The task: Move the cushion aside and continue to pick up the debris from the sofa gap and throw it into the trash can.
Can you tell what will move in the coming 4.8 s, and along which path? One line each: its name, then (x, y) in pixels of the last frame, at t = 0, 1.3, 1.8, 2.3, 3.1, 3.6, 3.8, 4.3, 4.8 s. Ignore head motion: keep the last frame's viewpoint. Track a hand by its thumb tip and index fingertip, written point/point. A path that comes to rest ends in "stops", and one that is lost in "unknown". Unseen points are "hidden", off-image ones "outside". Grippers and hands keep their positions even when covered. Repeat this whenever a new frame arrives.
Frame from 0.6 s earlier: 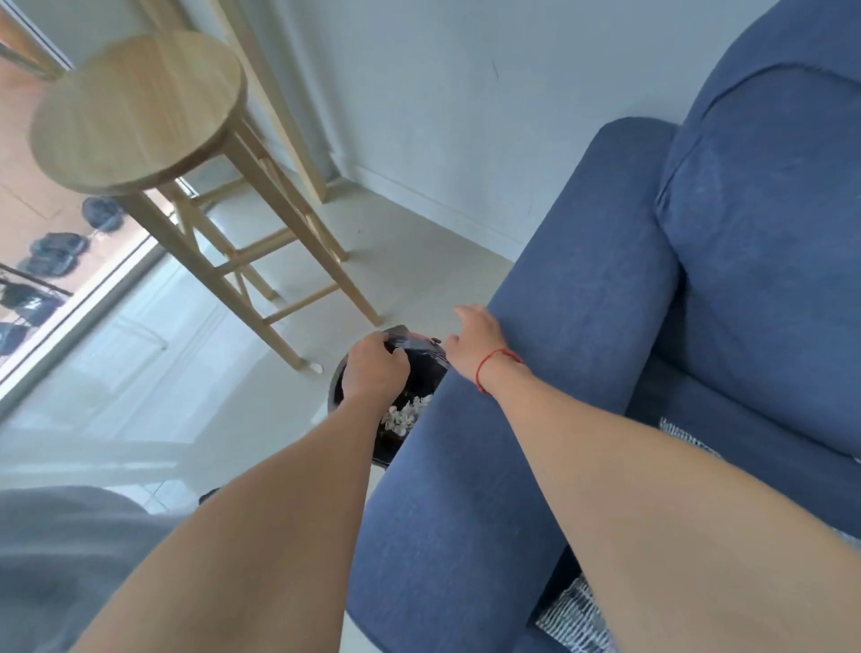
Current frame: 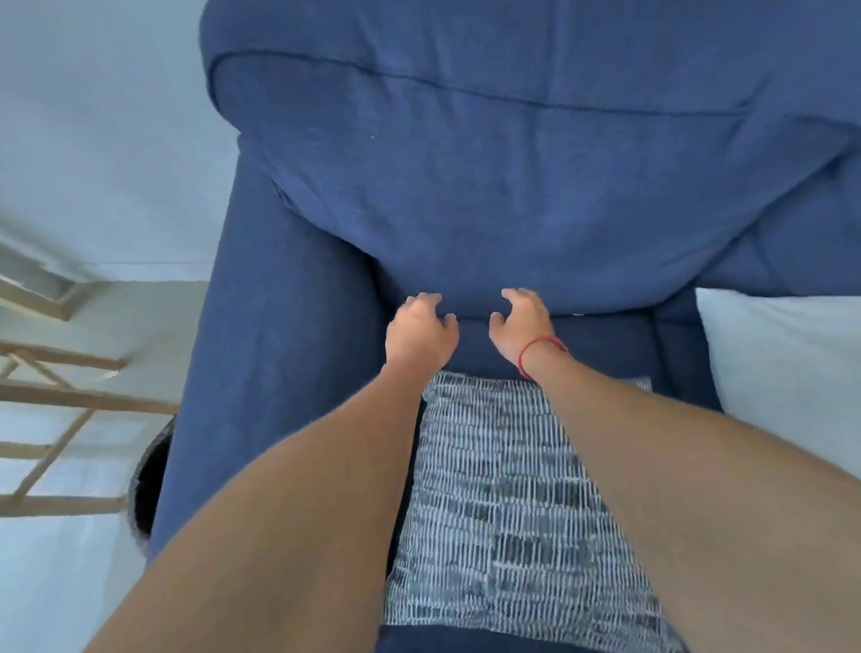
small white paper scrap: hidden hidden hidden (583, 324) (257, 333) hidden hidden hidden hidden
left hand: (447, 314)/(437, 299) (592, 341)/(575, 313) (583, 323)/(578, 317) (565, 326)/(577, 333) (244, 336)/(256, 343) (35, 503)/(57, 501) (82, 472)/(98, 481) (360, 300)/(341, 275) (569, 336)/(545, 313)
right hand: (496, 315)/(505, 293) (607, 339)/(592, 306) (615, 337)/(590, 308) (614, 339)/(609, 332) (306, 308)/(312, 320) (113, 450)/(108, 467) (162, 412)/(152, 401) (411, 292)/(411, 275) (619, 347)/(620, 338)

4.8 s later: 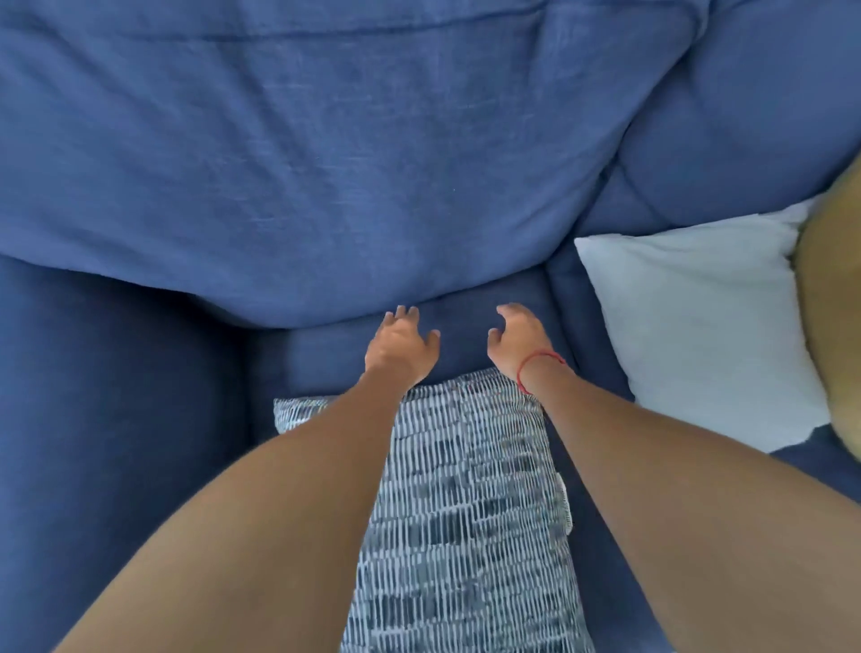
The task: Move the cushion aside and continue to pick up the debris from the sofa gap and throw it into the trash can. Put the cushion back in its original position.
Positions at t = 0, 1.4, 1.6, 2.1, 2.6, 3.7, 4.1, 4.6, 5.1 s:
left hand: (434, 328)/(408, 303) (458, 346)/(412, 316) (459, 345)/(414, 315) (448, 332)/(420, 314) (460, 313)/(468, 309) outside outside outside (304, 433)/(272, 412)
right hand: (492, 329)/(497, 314) (484, 302)/(485, 294) (483, 306)/(473, 293) (498, 321)/(473, 306) (503, 326)/(504, 294) outside outside (3, 505)/(9, 425) (391, 402)/(422, 359)

